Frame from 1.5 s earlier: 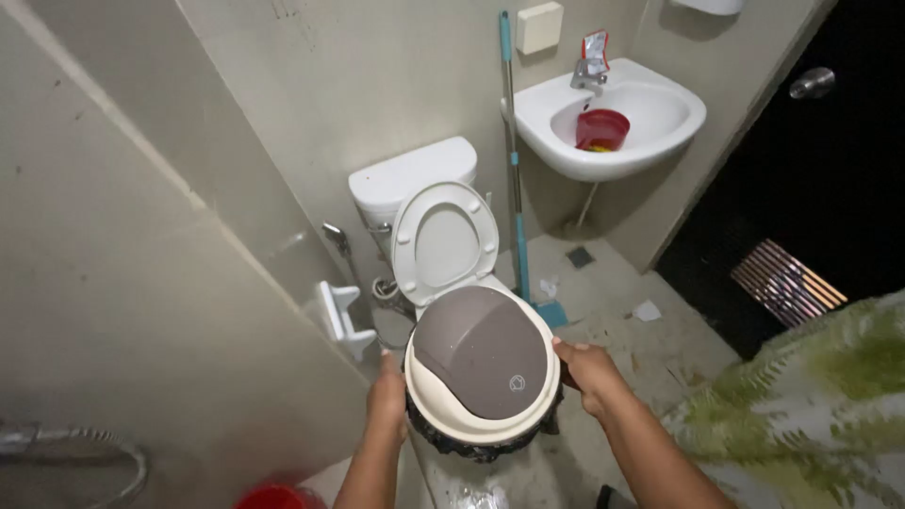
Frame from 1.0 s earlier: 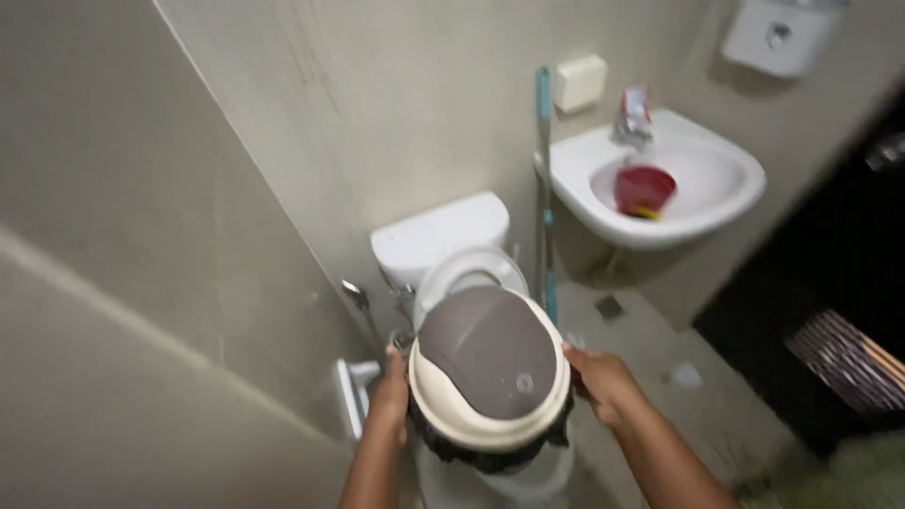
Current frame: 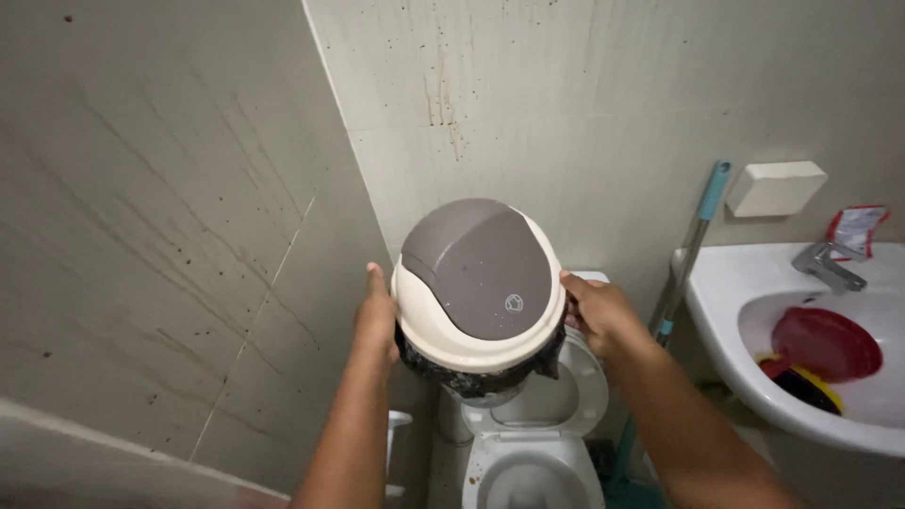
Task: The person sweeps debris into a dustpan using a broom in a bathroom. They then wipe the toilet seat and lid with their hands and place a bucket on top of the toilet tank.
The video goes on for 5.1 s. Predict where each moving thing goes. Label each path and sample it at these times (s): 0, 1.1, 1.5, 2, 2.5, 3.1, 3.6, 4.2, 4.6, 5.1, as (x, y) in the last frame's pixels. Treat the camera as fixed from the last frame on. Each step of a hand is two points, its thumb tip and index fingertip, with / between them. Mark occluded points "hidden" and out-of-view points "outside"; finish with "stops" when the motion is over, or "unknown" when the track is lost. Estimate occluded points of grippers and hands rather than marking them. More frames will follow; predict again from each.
trash bin with gray and cream swing lid: (479, 297) (480, 282) (482, 273) (479, 267) (470, 268) (470, 268) (470, 268) hidden hidden hidden
left hand: (371, 268)/(390, 288) (375, 256)/(410, 268) (363, 256)/(378, 265) (397, 295)/(375, 283) (428, 338)/(381, 313) (427, 437)/(378, 410) outside outside outside outside
right hand: (565, 273)/(555, 285) (552, 259)/(536, 265) (552, 255)/(539, 263) (540, 296)/(556, 277) (519, 342)/(536, 331) (462, 419)/(466, 411) outside outside outside outside

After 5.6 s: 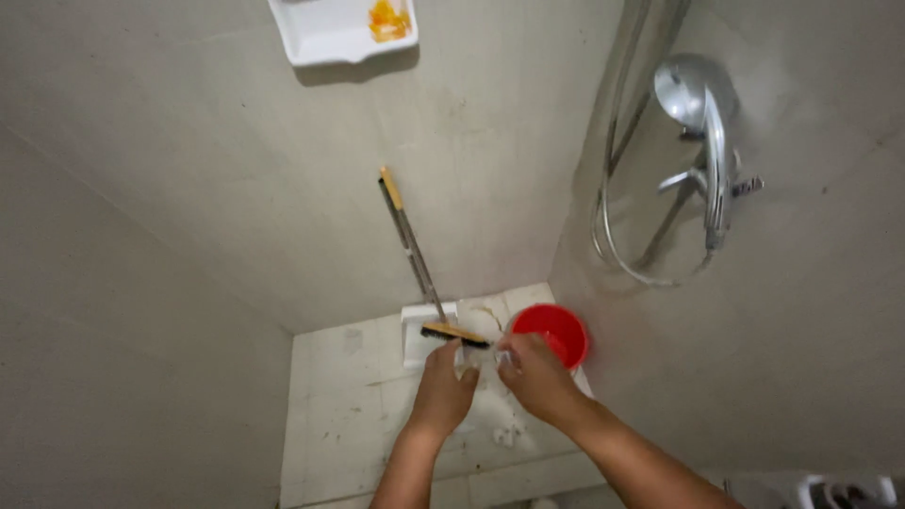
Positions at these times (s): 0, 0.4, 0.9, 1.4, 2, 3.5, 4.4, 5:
yellow broom with metal handle: (421, 264) (421, 264) (421, 264) (421, 264) (421, 264) (421, 264) (421, 264) (394, 288)
white long-handled dustpan: (428, 336) (428, 336) (428, 336) (428, 336) (428, 336) (428, 336) (428, 336) (408, 359)
left hand: (474, 370)/(457, 341) (453, 372)/(427, 346) (390, 363)/(371, 341) (339, 363)/(327, 341) (324, 356)/(311, 326) (341, 249)/(340, 239) (375, 241)/(372, 226) (380, 239)/(388, 236)
right hand: (500, 368)/(502, 351) (477, 369)/(474, 351) (404, 361)/(406, 349) (354, 358)/(362, 348) (360, 332)/(369, 324) (400, 233)/(402, 239) (396, 236)/(406, 220) (375, 254)/(382, 241)

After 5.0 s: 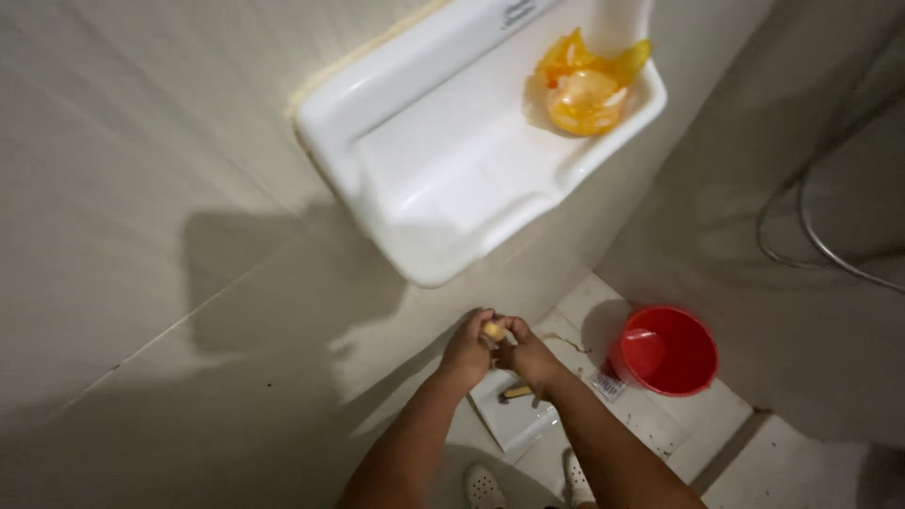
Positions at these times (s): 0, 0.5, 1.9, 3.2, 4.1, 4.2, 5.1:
yellow broom with metal handle: (509, 368) (533, 392) (605, 474) (623, 502) (619, 477) (604, 483) (589, 472)
white long-handled dustpan: (511, 413) (489, 414) (520, 404) (508, 423) (516, 420) (515, 418) (531, 401)
left hand: (494, 328)/(497, 316) (503, 359)/(497, 364) (485, 456)/(487, 464) (499, 492)/(502, 493) (506, 476)/(506, 481) (503, 475)/(506, 484) (511, 451)/(511, 457)
right hand: (495, 350)/(493, 326) (511, 377)/(499, 380) outside outside outside outside outside

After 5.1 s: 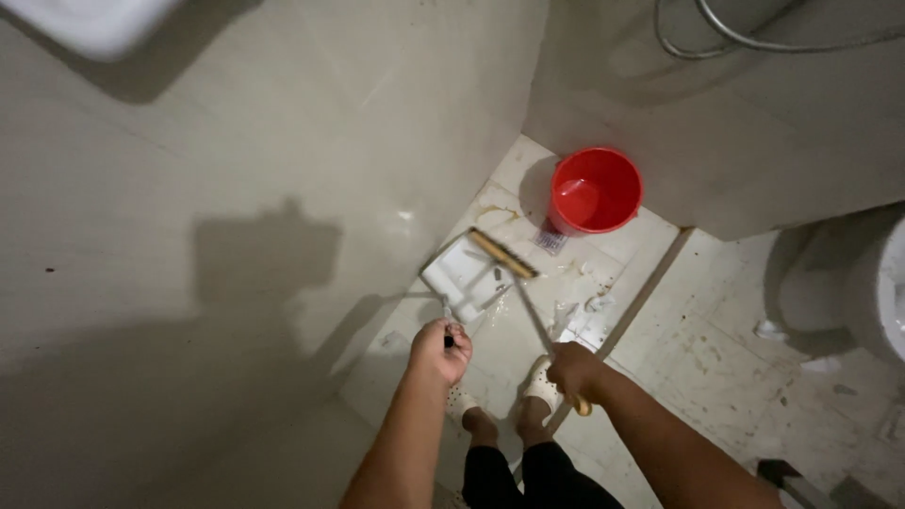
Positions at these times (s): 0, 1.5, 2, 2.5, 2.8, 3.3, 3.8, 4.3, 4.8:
yellow broom with metal handle: (534, 314) (520, 319) (598, 332) (570, 344) (581, 313) (539, 332) (559, 258) (542, 215) (550, 236)
white long-handled dustpan: (465, 279) (466, 267) (499, 270) (494, 279) (489, 280) (467, 285) (464, 288) (466, 279) (458, 285)
left hand: (446, 321)/(447, 325) (502, 365)/(501, 371) (496, 356)/(495, 360) (494, 359)/(490, 361) (491, 359)/(487, 360) (465, 352)/(462, 360) (472, 350)/(471, 356) (481, 348)/(485, 345) (481, 349)/(483, 354)
right hand: (551, 377)/(555, 366) (542, 395)/(539, 370) (624, 412)/(617, 389) (593, 418)/(591, 389) (611, 392)/(601, 363) (587, 399)/(581, 375) (580, 302)/(580, 289) (559, 274)/(561, 267) (605, 251)/(599, 248)

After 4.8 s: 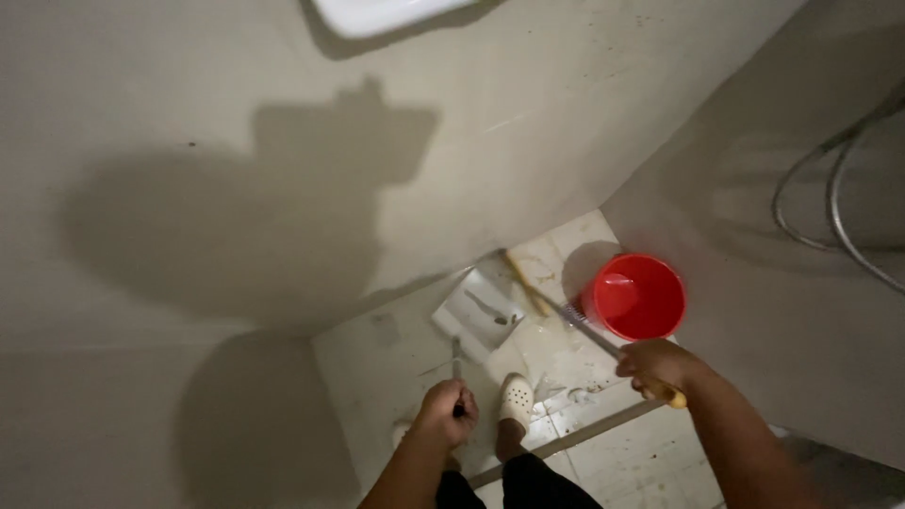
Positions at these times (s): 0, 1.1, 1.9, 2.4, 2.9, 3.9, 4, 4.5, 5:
yellow broom with metal handle: (580, 325) (493, 347) (511, 321) (510, 323) (475, 355) (454, 362) (462, 352) (448, 357) (412, 354)
white long-handled dustpan: (477, 315) (431, 320) (404, 329) (407, 344) (386, 356) (351, 394) (351, 404) (359, 434) (341, 452)
left hand: (460, 382)/(460, 388) (431, 399)/(422, 403) (392, 413)/(387, 419) (411, 418)/(408, 422) (407, 404)/(405, 410) (348, 459)/(346, 470) (347, 470)/(347, 484) outside outside
right hand: (621, 370)/(616, 363) (553, 406)/(537, 396) (544, 385)/(544, 380) (556, 376)/(553, 371) (518, 408)/(518, 405) (508, 404)/(508, 404) (519, 396)/(519, 394) (513, 377)/(512, 370) (484, 381)/(477, 368)

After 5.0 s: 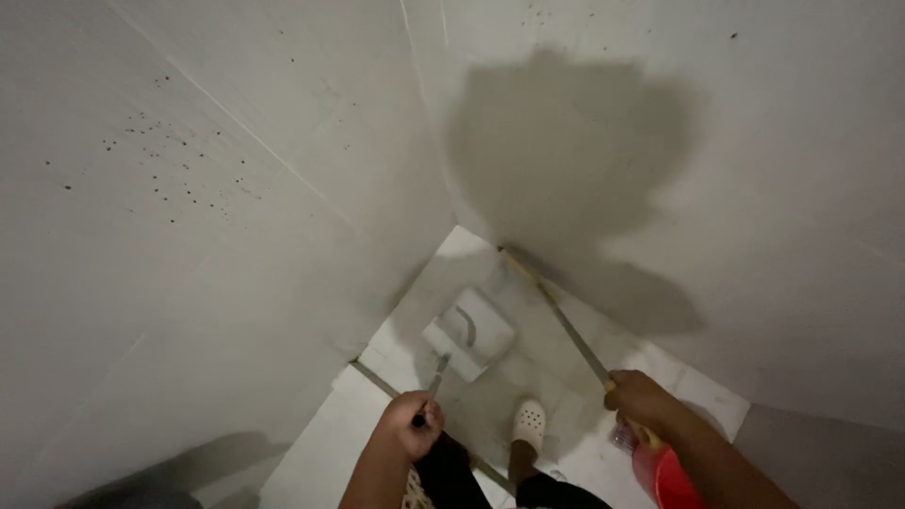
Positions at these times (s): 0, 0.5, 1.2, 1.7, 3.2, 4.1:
yellow broom with metal handle: (574, 335) (550, 355) (553, 362) (563, 356) (503, 388) (518, 377)
white long-handled dustpan: (468, 335) (462, 328) (458, 341) (449, 358) (429, 373) (438, 363)
left hand: (430, 398)/(425, 403) (433, 374)/(431, 380) (439, 387)/(436, 391) (410, 409)/(413, 412) (410, 416)/(411, 424) (427, 436)/(425, 441)
right hand: (607, 406)/(605, 394) (561, 413)/(563, 407) (575, 427)/(573, 407) (614, 426)/(607, 395) (549, 440)/(543, 420) (557, 436)/(554, 429)

